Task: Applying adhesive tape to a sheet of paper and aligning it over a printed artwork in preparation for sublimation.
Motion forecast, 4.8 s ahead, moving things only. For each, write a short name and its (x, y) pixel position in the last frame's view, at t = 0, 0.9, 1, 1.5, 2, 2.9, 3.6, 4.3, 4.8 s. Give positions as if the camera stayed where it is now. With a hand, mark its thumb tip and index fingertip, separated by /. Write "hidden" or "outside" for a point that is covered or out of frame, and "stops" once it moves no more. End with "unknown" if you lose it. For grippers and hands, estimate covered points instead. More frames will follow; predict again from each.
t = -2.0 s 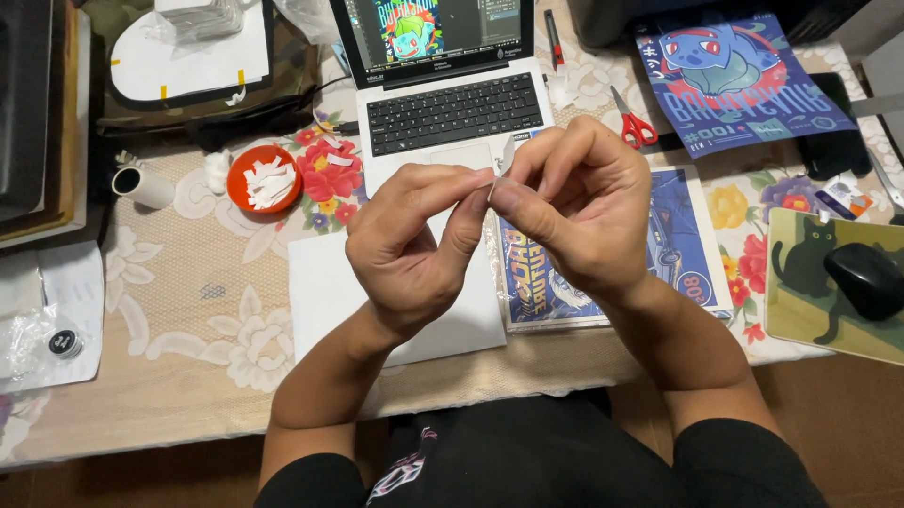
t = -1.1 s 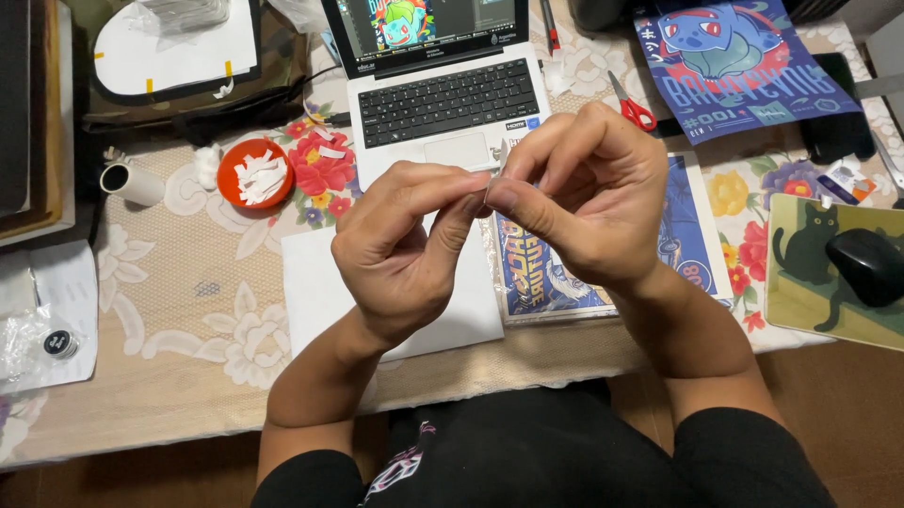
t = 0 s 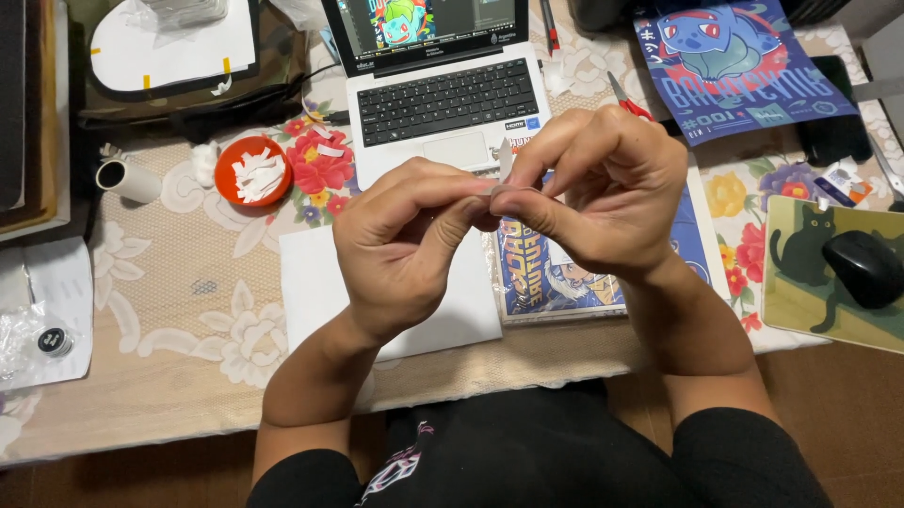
strip of masking tape: (503, 169) (505, 169) (505, 169) (504, 167) (501, 163) (497, 213) (479, 189) (477, 176) (482, 178)
left hand: (484, 202)/(490, 193) (485, 210)/(489, 197) (485, 211)/(489, 197) (482, 206)/(485, 198) (485, 206)/(485, 198) (501, 237)/(492, 226) (467, 184)/(470, 194) (431, 167)/(438, 188) (469, 184)/(469, 197)
right hand: (496, 205)/(554, 193) (500, 211)/(557, 197) (499, 209)/(557, 196) (498, 203)/(558, 195) (491, 199)/(557, 196) (498, 224)/(541, 126) (485, 194)/(513, 138) (514, 155)/(534, 101) (489, 185)/(498, 188)

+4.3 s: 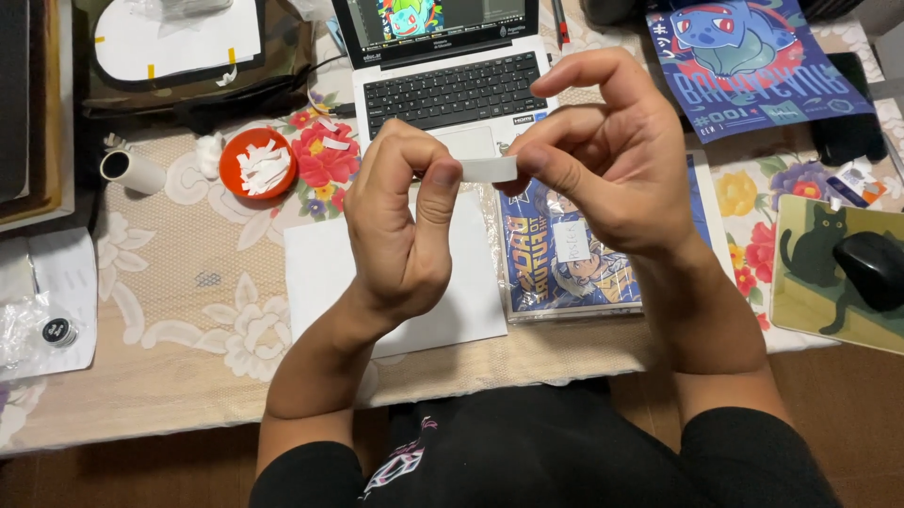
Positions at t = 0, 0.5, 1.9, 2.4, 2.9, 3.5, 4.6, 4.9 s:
strip of masking tape: (487, 171) (492, 172) (489, 167) (497, 173) (491, 155) (488, 168) (474, 149) (476, 154)
left hand: (442, 161)/(448, 182) (480, 179)/(479, 192) (459, 157)/(463, 168) (462, 156)/(458, 173) (422, 151)/(438, 156) (472, 164)/(483, 160) (357, 104)/(392, 121) (453, 147)/(457, 149)
right hand: (526, 150)/(547, 94) (500, 180)/(508, 183) (512, 174)/(515, 189) (514, 194)/(505, 163) (502, 167)/(513, 191) (484, 183)/(491, 196) (498, 167)/(499, 187) (496, 169)/(500, 189)

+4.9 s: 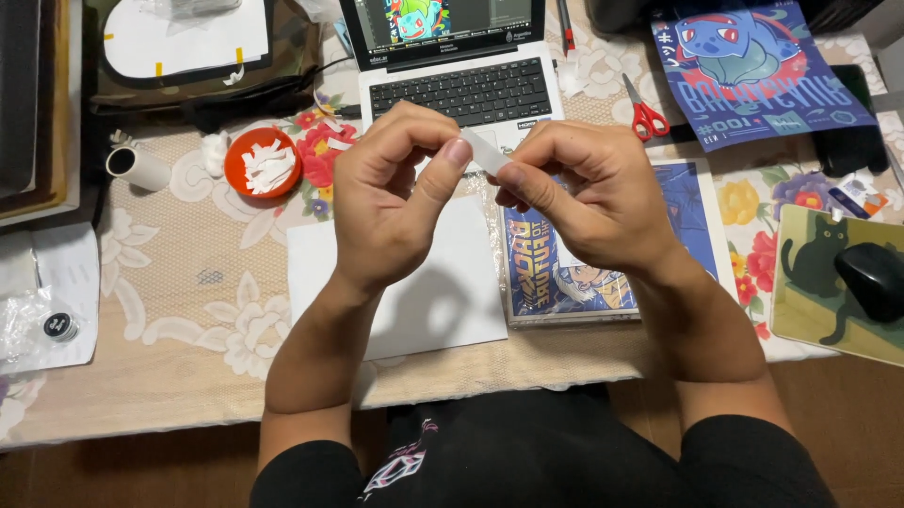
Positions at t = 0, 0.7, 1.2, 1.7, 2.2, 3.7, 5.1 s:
white paper sheet: (400, 282) (400, 282) (400, 282) (400, 282) (391, 285) (318, 185) (340, 195)
strip of masking tape: (484, 154) (422, 129) (261, 150) hidden hidden hidden hidden
left hand: (461, 146)/(465, 149) (390, 117)/(393, 120) (246, 150)/(254, 151) (292, 217)/(275, 209) (307, 326)/(283, 321) (250, 287)/(226, 284) (425, 264)/(438, 228)
right hand: (503, 170)/(507, 190) (497, 187)/(488, 193) (467, 251)/(484, 237) (447, 245)/(448, 191) (449, 245)/(457, 203) (451, 208)/(437, 168) (422, 252)/(419, 231)

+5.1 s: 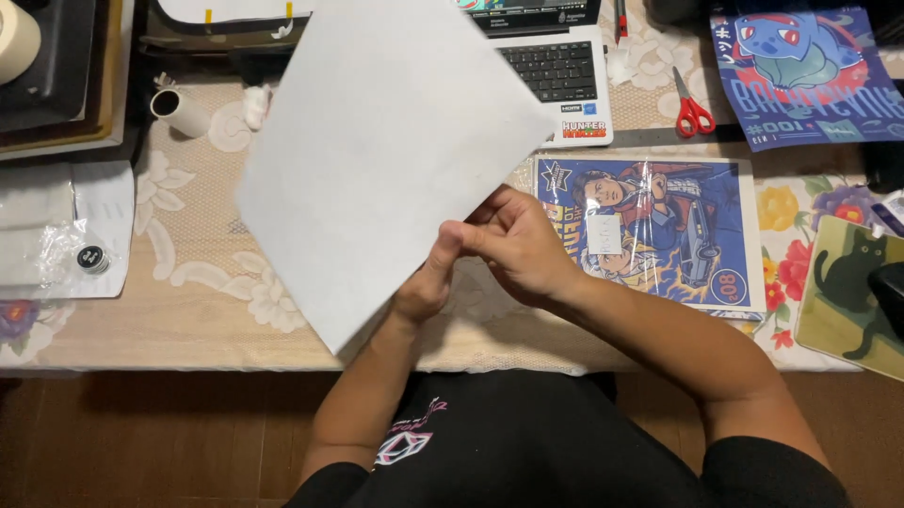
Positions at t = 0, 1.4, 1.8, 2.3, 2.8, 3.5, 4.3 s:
white paper sheet: (384, 155) (303, 176) (288, 176) (304, 195) (292, 193) (405, 177) (416, 231)
strip of masking tape: hidden hidden hidden (478, 217) (479, 218) (474, 236) (681, 103)
left hand: (461, 232)/(477, 198) (454, 229)/(447, 189) (455, 229)/(444, 193) (425, 227)/(416, 203) (422, 217)/(381, 203) (430, 216)/(450, 242) (425, 296)/(427, 315)
right hand: (458, 220)/(457, 200) (485, 199)/(495, 189) (503, 182)/(497, 194) (491, 213)/(479, 216) (485, 234)/(476, 238) (487, 257)/(480, 254) (648, 134)/(704, 106)

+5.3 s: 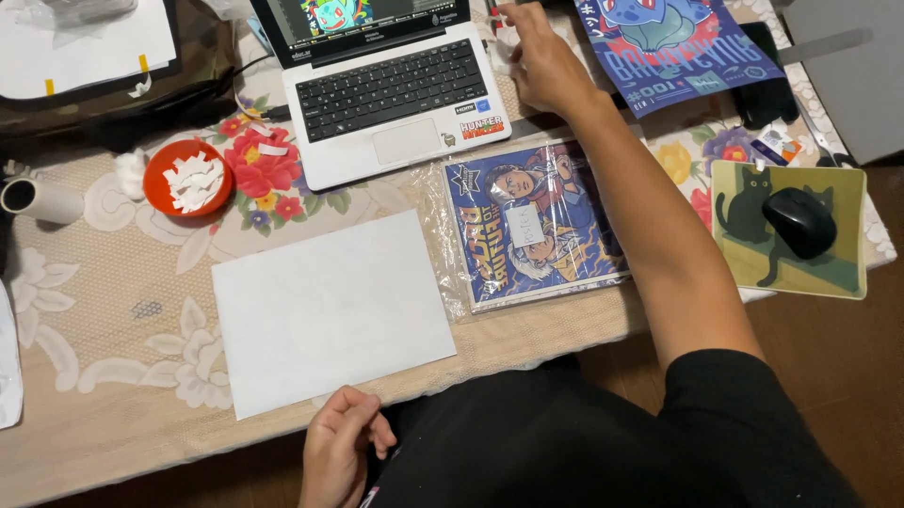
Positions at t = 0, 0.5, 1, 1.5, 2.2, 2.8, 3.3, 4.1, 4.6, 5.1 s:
strip of masking tape: (485, 55) (458, 34) (403, 112) (422, 137) (427, 150) (442, 152) (440, 153) (442, 156) (444, 157) (452, 169)
short strip of masking tape: hidden (462, 86) (422, 157) (388, 117) (409, 167) (428, 179) (430, 185) (426, 183) (426, 185) hidden
left hand: (374, 399)/(375, 416) (407, 284)/(413, 279) (406, 155)/(412, 151) (365, 136)/(367, 120) (402, 170)/(405, 160) (418, 186)/(416, 174) (421, 191)/(420, 178) (417, 189)/(419, 176) (419, 192)/(420, 180) (427, 201)/(428, 183)
right hand: (518, 75)/(501, 9) (469, 97)/(481, 12) (432, 160)/(431, 58) (428, 137)/(440, 84) (430, 167)/(454, 111) (430, 178)/(460, 117) (433, 180)/(463, 120) (432, 173)/(476, 129) (431, 176)/(481, 132) (437, 178)/(493, 135)

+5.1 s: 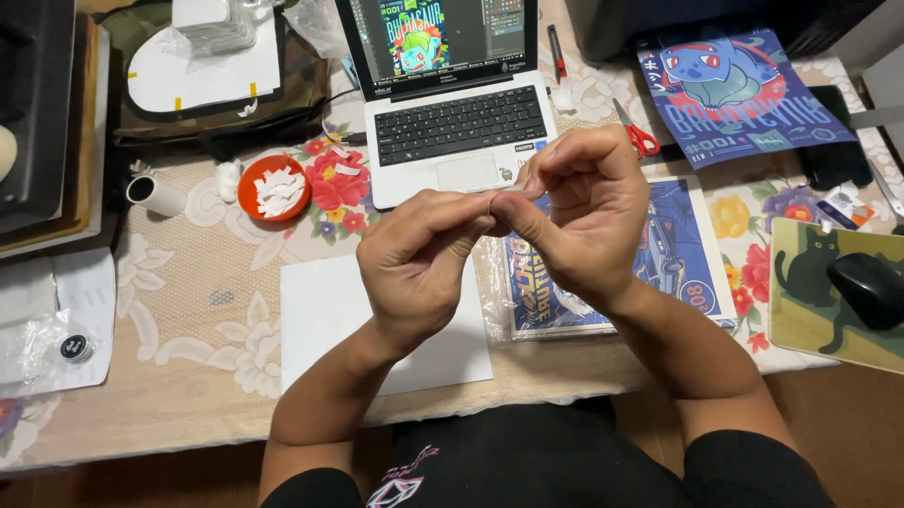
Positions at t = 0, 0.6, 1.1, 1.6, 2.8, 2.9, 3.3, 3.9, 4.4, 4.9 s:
strip of masking tape: (514, 192) (523, 204) (520, 197) (508, 223) (494, 230) (494, 222) (507, 222) (492, 224) (490, 215) (495, 215)
left hand: (489, 218)/(492, 202) (502, 233)/(496, 219) (504, 238)/(494, 225) (500, 248)/(496, 231) (482, 227)/(484, 226) (474, 218)/(481, 219) (482, 218)/(473, 226) (479, 222)/(473, 235) (463, 215)/(460, 205) (473, 208)/(470, 219)
right hand: (500, 199)/(554, 167) (499, 215)/(550, 167) (506, 222)/(556, 173) (493, 240)/(563, 201) (504, 240)/(549, 171) (512, 227)/(556, 165) (500, 261)/(538, 163) (505, 222)/(547, 147) (503, 217)/(553, 153) (514, 198)/(553, 160)

